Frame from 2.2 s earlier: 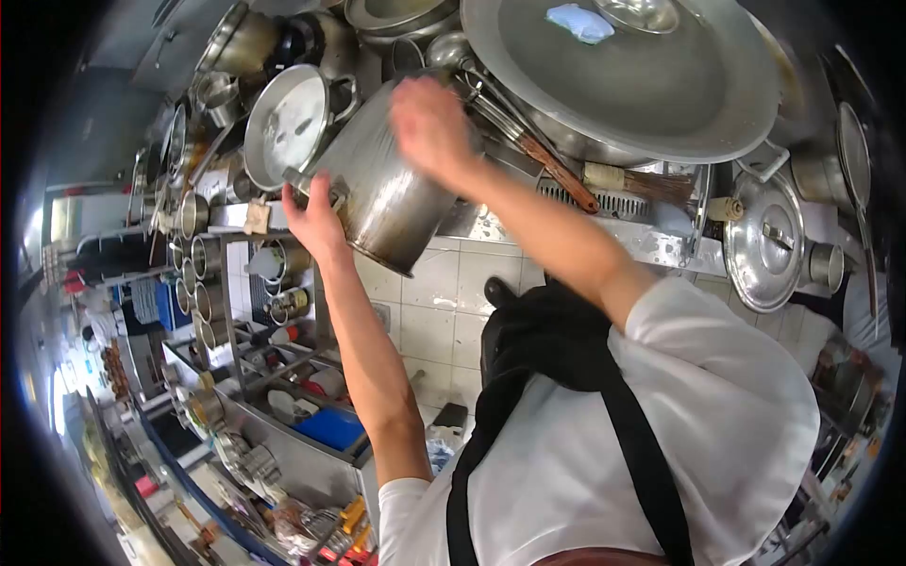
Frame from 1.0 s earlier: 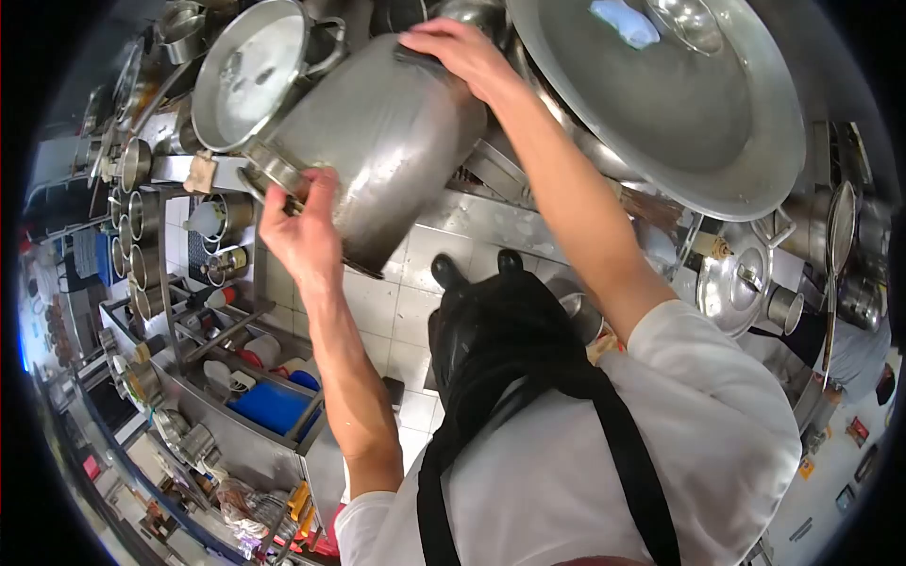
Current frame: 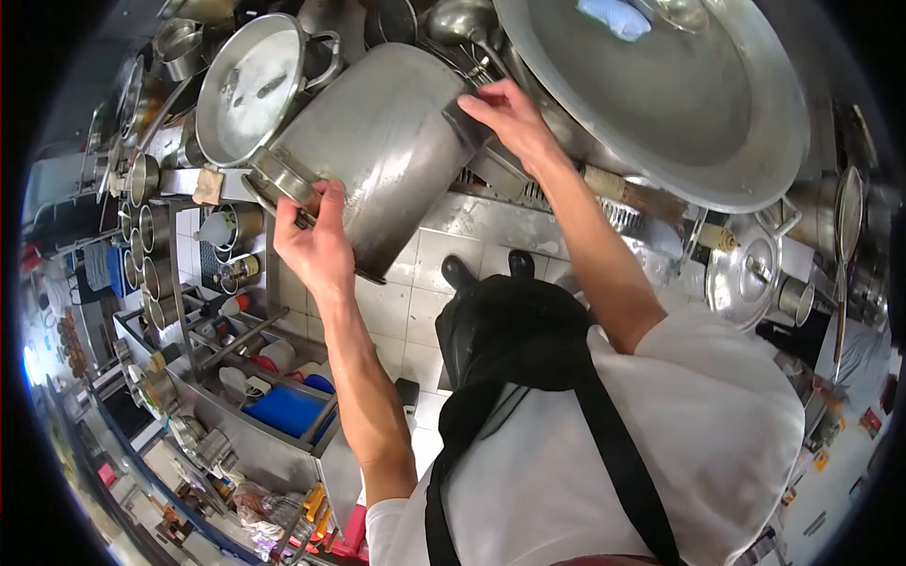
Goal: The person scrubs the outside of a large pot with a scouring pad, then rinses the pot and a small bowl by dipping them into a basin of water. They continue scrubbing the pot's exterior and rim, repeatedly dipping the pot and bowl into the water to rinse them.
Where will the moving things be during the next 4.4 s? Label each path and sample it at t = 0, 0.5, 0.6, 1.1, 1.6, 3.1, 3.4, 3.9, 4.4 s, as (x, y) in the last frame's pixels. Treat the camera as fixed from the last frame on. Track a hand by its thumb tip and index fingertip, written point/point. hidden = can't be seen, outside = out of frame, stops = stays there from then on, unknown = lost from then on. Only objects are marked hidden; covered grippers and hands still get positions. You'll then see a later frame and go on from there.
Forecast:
large steel stockpot: (372, 153) (376, 152) (381, 158) (377, 154) (377, 146) (402, 141) (397, 139) (397, 144) (384, 154)
dark scouring pad: (467, 123) (426, 84) (389, 65) (399, 65) (458, 97) (422, 54) (459, 78) (459, 70) (442, 77)
left hand: (331, 183)/(322, 188) (335, 183)/(327, 189) (334, 181)/(327, 186) (334, 182)/(327, 186) (337, 179)/(329, 184) (364, 167)/(352, 178) (362, 173)/(350, 185) (367, 174)/(354, 189) (368, 179)/(354, 196)
right hand: (451, 94)/(466, 81) (410, 75)/(436, 60) (377, 59)/(406, 44) (383, 58)/(414, 54) (435, 70)/(453, 68) (417, 39)/(435, 43) (448, 55)/(459, 60) (465, 52)/(469, 63) (441, 81)/(453, 49)

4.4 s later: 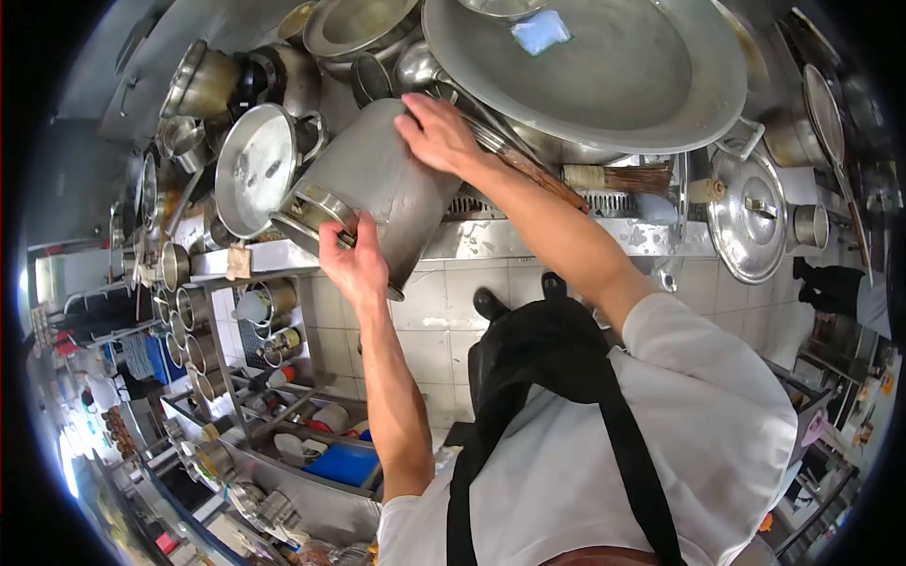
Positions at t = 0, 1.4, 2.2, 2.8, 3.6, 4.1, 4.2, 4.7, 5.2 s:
large steel stockpot: (372, 190) (401, 191) (382, 238) (389, 219) (396, 252) (387, 258) (380, 269) (376, 233) (382, 211)
dark scouring pad: (413, 125) (504, 202) stops
small steel bowl: (501, 4) (538, 4) (343, 87) (252, 144) (526, 1) (369, 72) (350, 107) (348, 66) outside
left hand: (365, 212)/(357, 227) (370, 213)/(361, 224) (325, 224)/(315, 228) (300, 215)/(313, 230) (419, 303)/(413, 333) (388, 277)/(370, 282) (378, 269)/(368, 277) (337, 229)/(291, 233) (315, 203)/(261, 231)
right hand: (406, 126)/(410, 98) (581, 11)/outside (367, 122)/(362, 105) (313, 157)/(316, 105) (530, 30)/(523, 19) (397, 120)/(396, 94) (371, 156)/(377, 111) (375, 126)/(418, 71) (520, 89)/(527, 67)

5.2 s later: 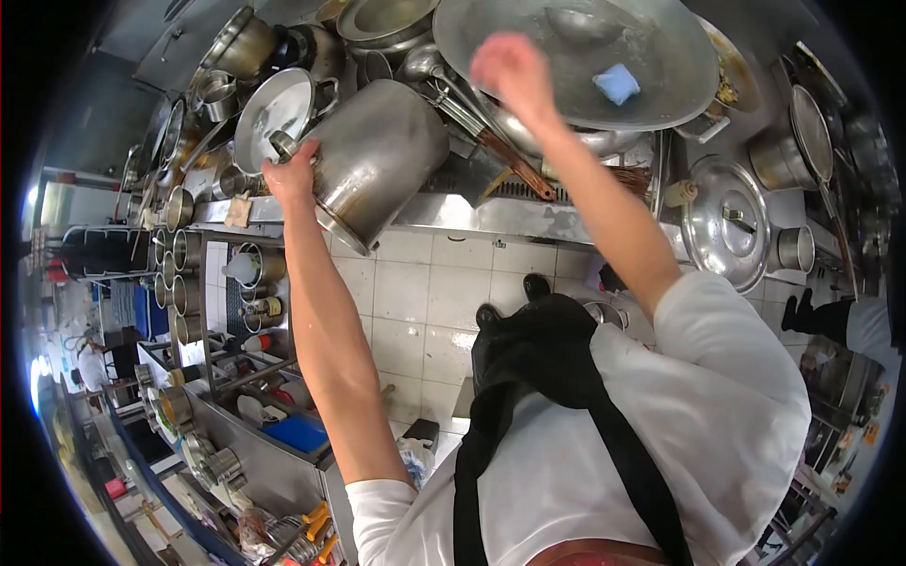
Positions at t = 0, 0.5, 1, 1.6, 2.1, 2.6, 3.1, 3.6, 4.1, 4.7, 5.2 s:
large steel stockpot: (369, 161) (368, 162) (357, 160) (360, 152) (322, 184) (325, 180) (345, 162) (349, 161) (361, 155) (359, 157) (354, 165)
dark scouring pad: (474, 175) (481, 174) (412, 127) (344, 217) (272, 137) (284, 89) (321, 195) hidden hidden hidden hidden
left hand: (315, 140)/(267, 161) (299, 129)/(295, 152) (292, 137)/(292, 155) (294, 171)/(309, 166) (288, 189)/(308, 187) (271, 192)/(293, 181) (284, 173)/(302, 163) (292, 178)/(307, 169) (294, 174)/(310, 165) (296, 177)/(309, 169) (306, 176)/(314, 174)
right hand: (491, 65)/(499, 50) (473, 172)/(500, 168) (415, 152)/(418, 123) (358, 213)/(347, 188) (277, 139)/(280, 134) (278, 111)/(285, 98) (325, 181)/(328, 162) (344, 169)/(340, 151) (362, 192)/(361, 169) (371, 189)/(373, 163) (353, 161)/(348, 139)

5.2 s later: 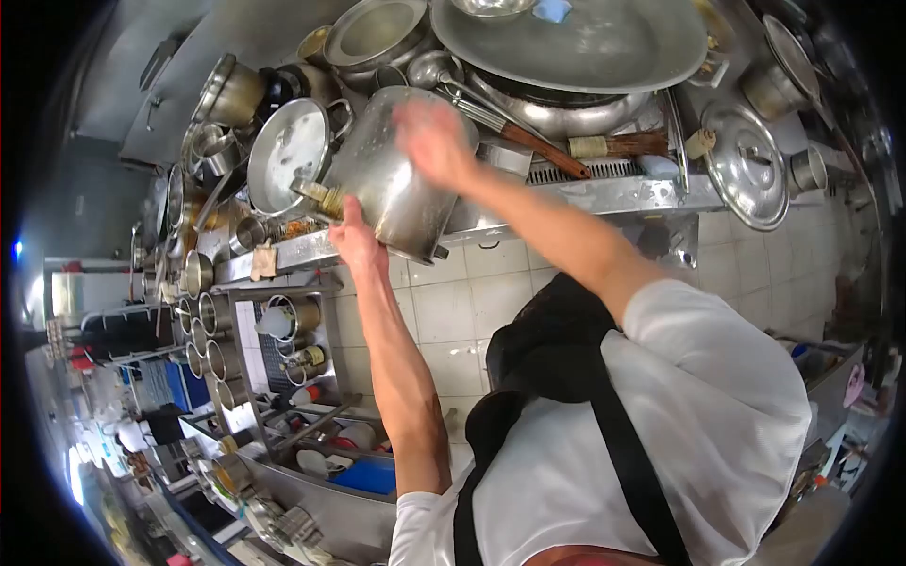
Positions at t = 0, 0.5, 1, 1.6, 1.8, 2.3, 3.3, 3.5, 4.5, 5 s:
large steel stockpot: (398, 173) (401, 159) (393, 158) (390, 152) (392, 154) (399, 150) (401, 150) (395, 154) (400, 146) (400, 146)
dark scouring pad: hidden (387, 161) (394, 86) (429, 109) (400, 100) (405, 85) (464, 122) (424, 79) (412, 78) (454, 94)
right hand: (398, 167)/(388, 145) (408, 159)/(395, 137) (408, 105)/(401, 94) (430, 116)/(421, 105) (408, 114)/(400, 104) (420, 115)/(408, 99) (461, 133)/(456, 114) (439, 101)/(434, 87) (421, 91)/(422, 93) (437, 96)/(434, 94)

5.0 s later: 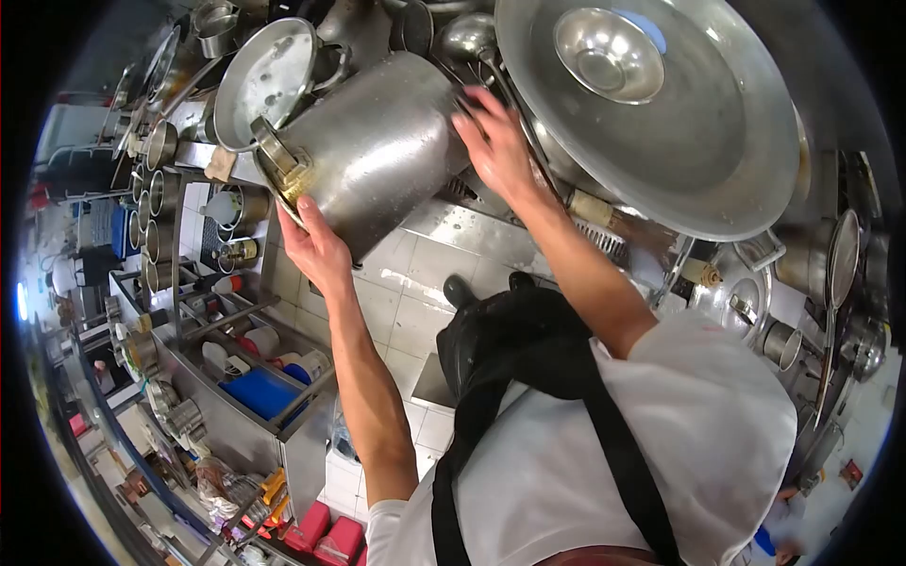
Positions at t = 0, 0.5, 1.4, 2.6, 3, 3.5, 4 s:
large steel stockpot: (368, 156) (368, 154) (385, 152) (375, 157) (368, 172) (363, 157) (346, 165)
dark scouring pad: (467, 108) (357, 146) (397, 182) (411, 127) (308, 172) (322, 256) (264, 243)
left hand: (303, 196)/(294, 182) (302, 195)/(295, 180) (306, 196)/(310, 184) (293, 205)/(303, 187) (256, 171)/(291, 151) (254, 141)/(268, 127) (243, 144)/(261, 131)
right hand: (445, 102)/(445, 94) (381, 131)/(375, 113) (411, 206)/(409, 168) (398, 177)/(399, 140) (329, 219)/(314, 187) (329, 271)/(321, 247) (277, 251)/(252, 220)

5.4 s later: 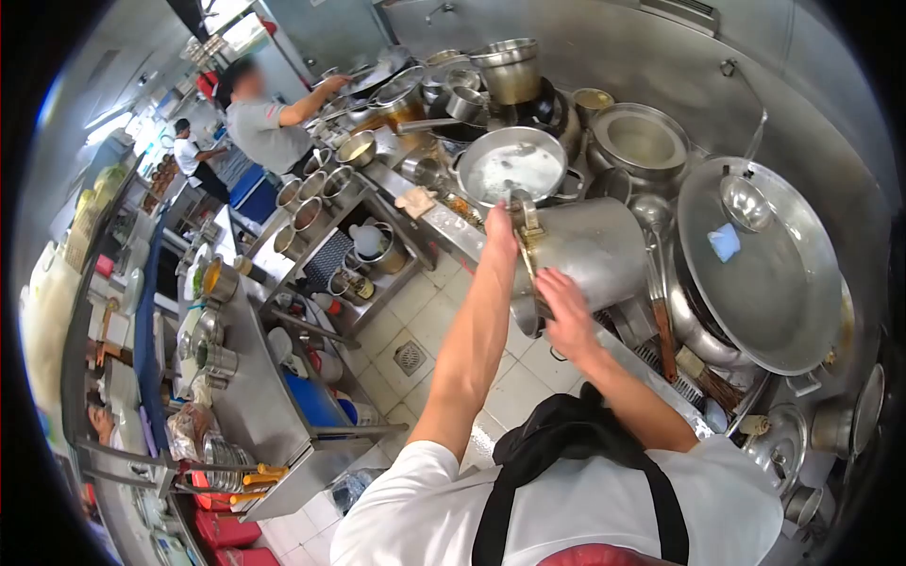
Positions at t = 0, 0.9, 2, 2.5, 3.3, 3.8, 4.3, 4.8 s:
dark scouring pad: (544, 300) (578, 247) (530, 298) (538, 252) (548, 300) (537, 244) (542, 287) (565, 243)
left hand: (506, 196)/(517, 198) (533, 211)/(516, 192) (524, 215)/(506, 197) (520, 212)/(501, 192) (520, 215)/(500, 195) (524, 213)/(502, 192) (530, 209)/(512, 187) (532, 209)/(513, 188)
right hand: (571, 300)/(557, 267) (568, 271)/(568, 243) (515, 285)/(510, 267) (516, 274)/(511, 248) (527, 301)/(527, 291) (528, 268)/(528, 255) (551, 275)/(554, 259) (550, 255)/(550, 241)

